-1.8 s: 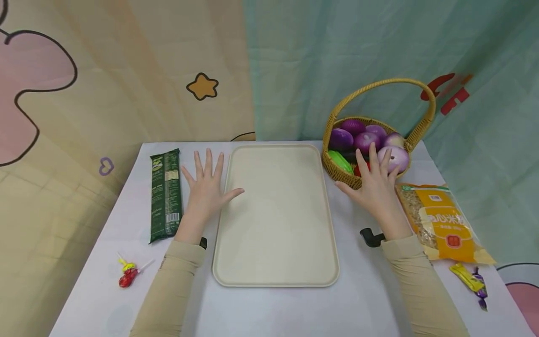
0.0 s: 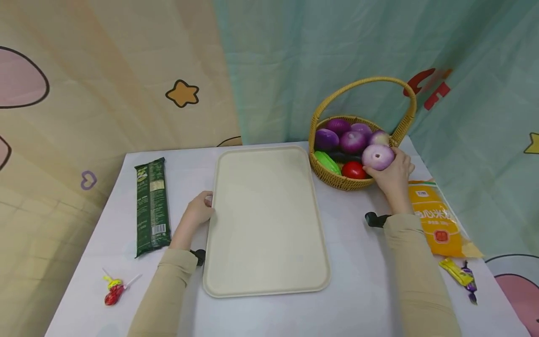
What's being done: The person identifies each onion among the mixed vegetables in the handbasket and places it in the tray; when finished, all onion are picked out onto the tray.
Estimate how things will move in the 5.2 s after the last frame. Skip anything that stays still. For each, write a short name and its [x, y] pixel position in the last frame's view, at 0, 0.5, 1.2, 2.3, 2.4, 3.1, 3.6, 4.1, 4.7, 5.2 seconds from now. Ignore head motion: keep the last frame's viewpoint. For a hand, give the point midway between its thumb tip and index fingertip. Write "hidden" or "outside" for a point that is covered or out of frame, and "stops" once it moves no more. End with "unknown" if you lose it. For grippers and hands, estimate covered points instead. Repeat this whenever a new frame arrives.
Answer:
pale lilac onion: [378, 157] [379, 157] [267, 172] [246, 177] stops
small magenta onion: [353, 142] [353, 142] [353, 142] [353, 142] [353, 142] [351, 141] [351, 142] [352, 140] [290, 169] [274, 175]
right hand: [380, 156] [381, 154] [270, 170] [276, 157] [295, 149] [352, 137] [353, 142] [352, 137] [289, 168] [271, 174]

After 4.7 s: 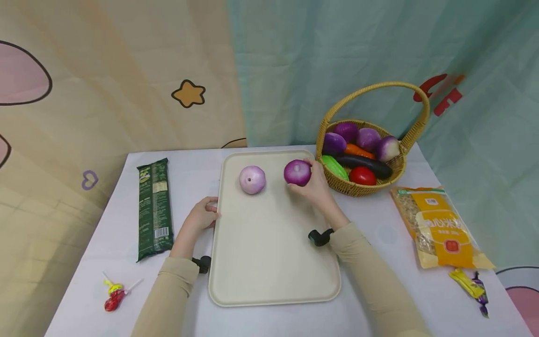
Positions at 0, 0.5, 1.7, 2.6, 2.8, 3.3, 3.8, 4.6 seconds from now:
small magenta onion: [297, 173] [280, 179] stops
dark violet onion: [334, 144] [334, 144] [335, 144] [341, 144] [333, 156] [257, 203] [248, 208] [250, 209]
right hand: [297, 172] [278, 177] [339, 138] [342, 143] [332, 156] [260, 198] [251, 202] [364, 148]

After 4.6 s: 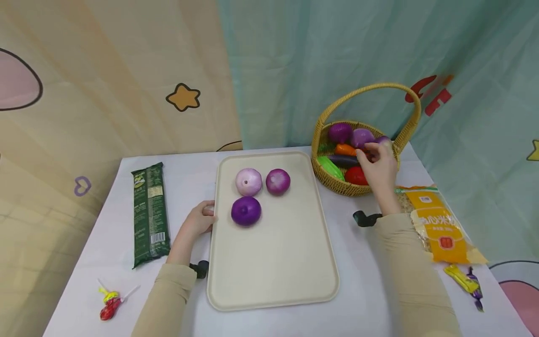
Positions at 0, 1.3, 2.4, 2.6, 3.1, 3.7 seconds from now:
purple onion with whitish end: [383, 144] [356, 149] [278, 205] stops
right hand: [359, 148] [355, 148] [282, 201] [284, 200] [322, 154] [344, 116]

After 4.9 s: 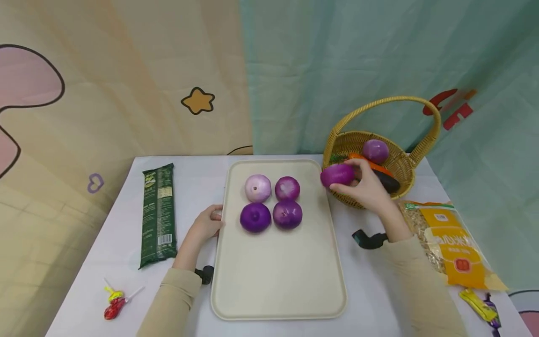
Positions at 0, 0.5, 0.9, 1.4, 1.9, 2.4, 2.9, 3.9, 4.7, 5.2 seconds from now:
oval magenta onion: [338, 176] [265, 247] [257, 251] stops
light purple onion: [376, 152] [376, 152] [376, 152] [376, 152] [376, 152] [374, 149] [374, 151] [365, 158] [292, 243] [288, 245]
right hand: [337, 174] [264, 249] [254, 254] [259, 248] [345, 155] [380, 132] [377, 145] [371, 155] [296, 240] [298, 236]

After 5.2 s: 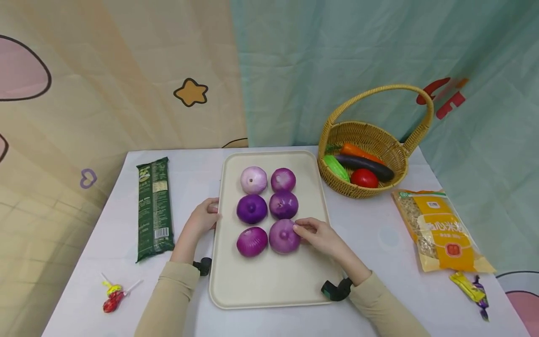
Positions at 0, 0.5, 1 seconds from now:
left hand: [217, 209] [201, 183] [197, 174]
right hand: [294, 227] [337, 187] [364, 166]

